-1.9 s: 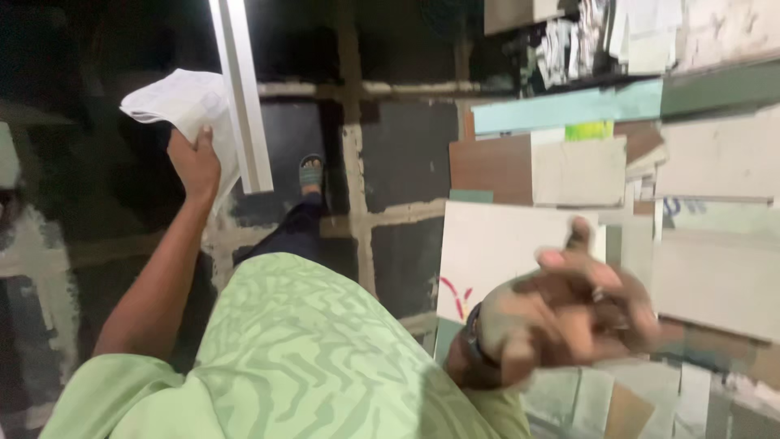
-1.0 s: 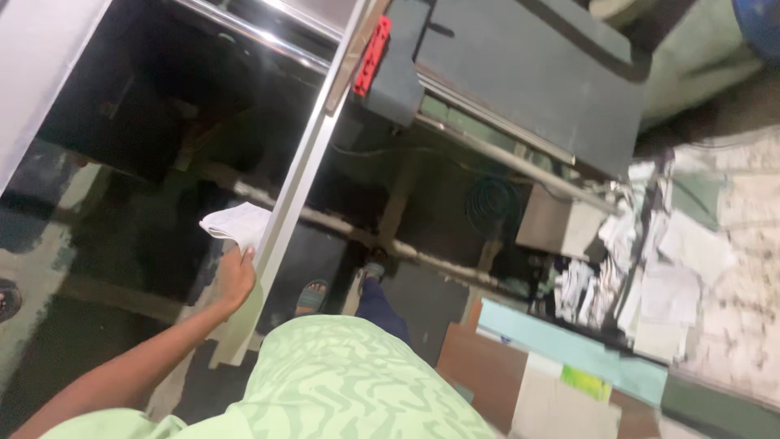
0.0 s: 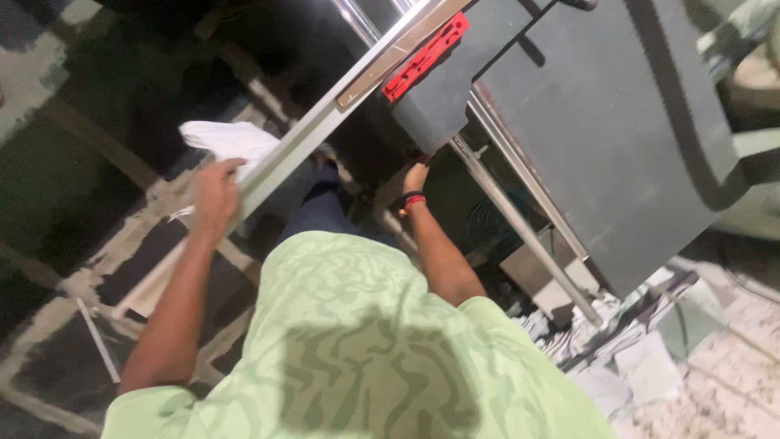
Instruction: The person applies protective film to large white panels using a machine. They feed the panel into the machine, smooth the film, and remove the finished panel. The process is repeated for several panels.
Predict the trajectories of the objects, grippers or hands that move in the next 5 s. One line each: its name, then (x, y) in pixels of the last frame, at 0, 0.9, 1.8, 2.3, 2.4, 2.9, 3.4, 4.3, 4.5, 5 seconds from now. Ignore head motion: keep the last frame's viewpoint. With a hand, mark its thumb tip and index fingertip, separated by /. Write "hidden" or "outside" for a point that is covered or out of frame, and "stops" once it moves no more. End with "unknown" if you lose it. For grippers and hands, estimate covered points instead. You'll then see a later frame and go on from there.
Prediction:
folded white printed paper sheets: (232, 144) (307, 67) (283, 68) (301, 85) (325, 104) (390, 165) (392, 177) (386, 180) (387, 181) (391, 176)
aluminium rip fence with grey carriage, red block and lever: (402, 51) (372, 74) (336, 80) (344, 105) (369, 119) (473, 156) (478, 167) (478, 178) (474, 178) (470, 181)
left hand: (231, 174)/(244, 161) (340, 103)/(324, 103) (313, 96)/(290, 122) (323, 125)/(306, 134) (346, 142)/(331, 138) (428, 217)/(400, 181) (433, 232)/(408, 195) stops
right hand: (436, 138)/(430, 133) (436, 140)/(437, 119) unknown

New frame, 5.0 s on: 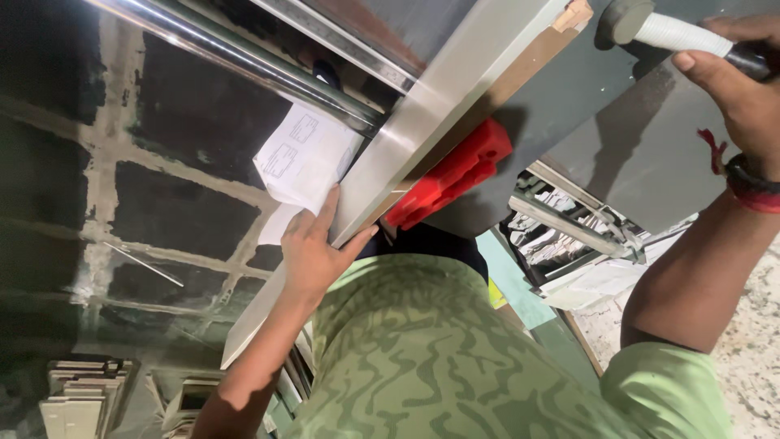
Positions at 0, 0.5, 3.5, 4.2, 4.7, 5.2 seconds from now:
folded white printed paper sheets: (305, 159) (303, 159) (279, 128) (247, 101) (289, 119) (292, 138)
left hand: (374, 230)/(333, 184) (378, 232)/(332, 184) (275, 161)/(278, 141) (261, 149)/(265, 126) (286, 155)/(290, 128) (302, 184)/(311, 155)
right hand: (696, 74)/(712, 52) (683, 36)/(683, 30) unknown

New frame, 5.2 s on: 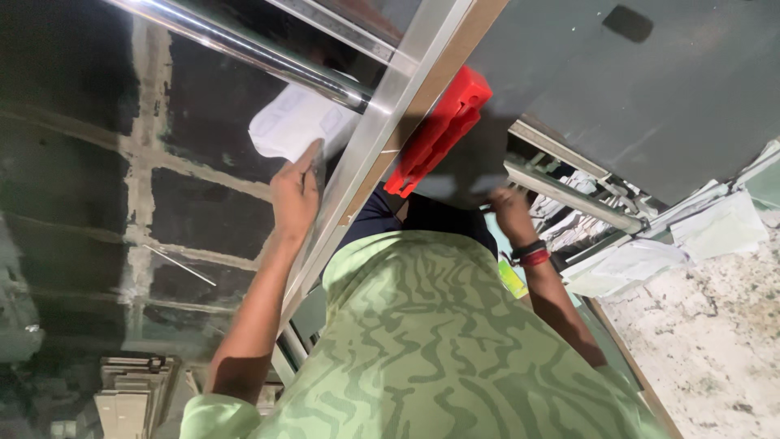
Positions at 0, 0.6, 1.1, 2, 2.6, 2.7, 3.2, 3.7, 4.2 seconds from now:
folded white printed paper sheets: (300, 124) (305, 180) (292, 216) (288, 203) (292, 205) (291, 205) (287, 206) (247, 201) (194, 322)
left hand: (311, 167)/(317, 140) (311, 212)/(310, 209) (293, 240)/(296, 237) (291, 234)/(299, 229) (292, 243)/(299, 239) (293, 242)/(299, 238) (292, 240)/(298, 235) (256, 244)/(264, 228) (220, 339)/(218, 320)
right hand: (490, 191)/(483, 191) (441, 133)/(447, 121) (445, 120)/(451, 111) (450, 111)/(452, 103) (447, 118)/(445, 113) (447, 119)/(443, 114) (445, 115)/(439, 113) (446, 132)/(446, 136) (465, 148)/(462, 150)

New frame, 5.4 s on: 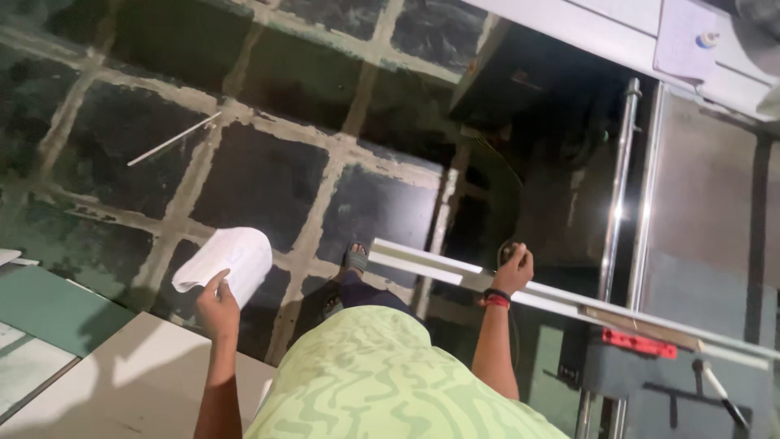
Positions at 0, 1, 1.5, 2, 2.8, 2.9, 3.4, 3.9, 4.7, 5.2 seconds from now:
folded white printed paper sheets: (228, 262) (232, 203) (161, 161) (141, 194) (143, 187) (139, 196) (154, 187) (159, 189) (285, 80) (456, 37)
left hand: (224, 279)/(227, 268) (230, 206)/(240, 199) (160, 178)/(169, 170) (138, 189)/(147, 183) (141, 194)/(153, 185) (138, 200)/(150, 191) (151, 199)/(164, 191) (153, 194)/(166, 187) (258, 91)/(272, 86) (427, 4)/outside
right hand: (524, 242)/(513, 242) (511, 226)/(509, 239) unknown

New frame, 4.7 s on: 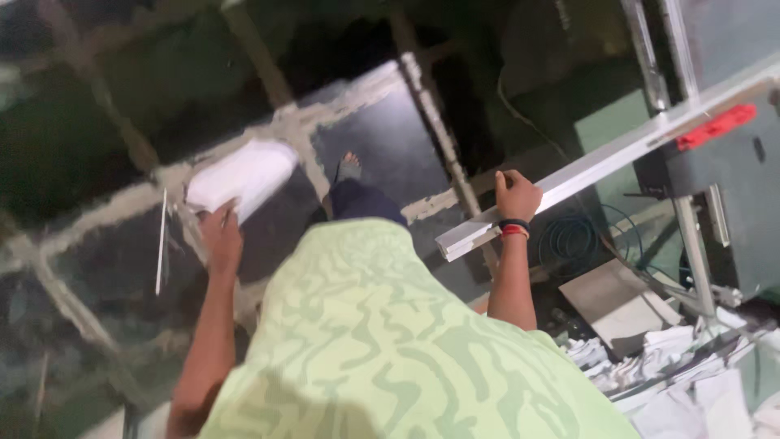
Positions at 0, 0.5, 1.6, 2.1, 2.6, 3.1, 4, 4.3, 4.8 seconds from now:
folded white printed paper sheets: (241, 178) (394, 17) outside outside outside outside outside outside outside
left hand: (235, 212)/(239, 195) (338, 15)/outside outside outside outside outside outside outside outside
right hand: (499, 168)/(503, 172) (448, 55)/(458, 26) outside outside outside outside (683, 213)/(676, 213) (623, 116)/(644, 113) (550, 63)/(605, 67)

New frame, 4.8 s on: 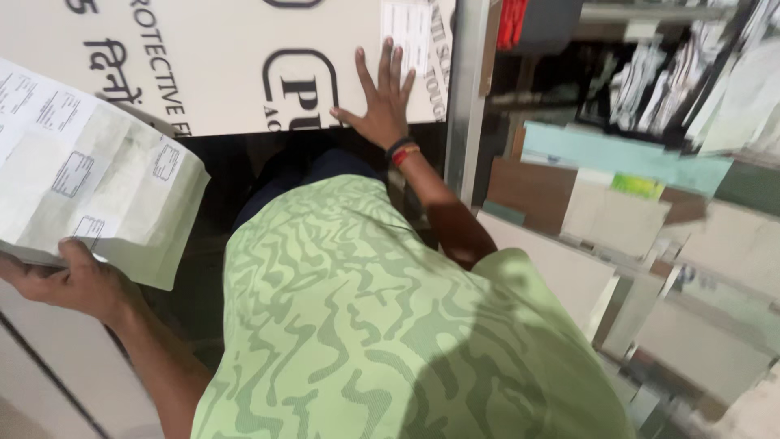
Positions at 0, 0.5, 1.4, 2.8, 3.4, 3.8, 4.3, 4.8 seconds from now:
folded white printed paper sheets: (79, 177) (145, 90) (196, 97) (224, 69) (208, 76) (218, 70) (217, 89) (223, 82)
large white panel with printed protective film: (232, 59) (291, 51) (347, 32) stops
left hand: (79, 246)/outside (108, 166)/(73, 125) (167, 183)/(185, 196) (200, 122)/(204, 138) (182, 139)/(189, 155) (189, 132)/(197, 148) (194, 152)/(194, 168) (197, 138)/(204, 157)
right hand: (325, 111)/(359, 43) (324, 110)/(348, 54) (545, 100)/(525, 107) (470, 84)/(468, 63) (416, 77)/(427, 51) (550, 81)/(528, 88) (528, 78)/(534, 61) (529, 75)/(536, 62)

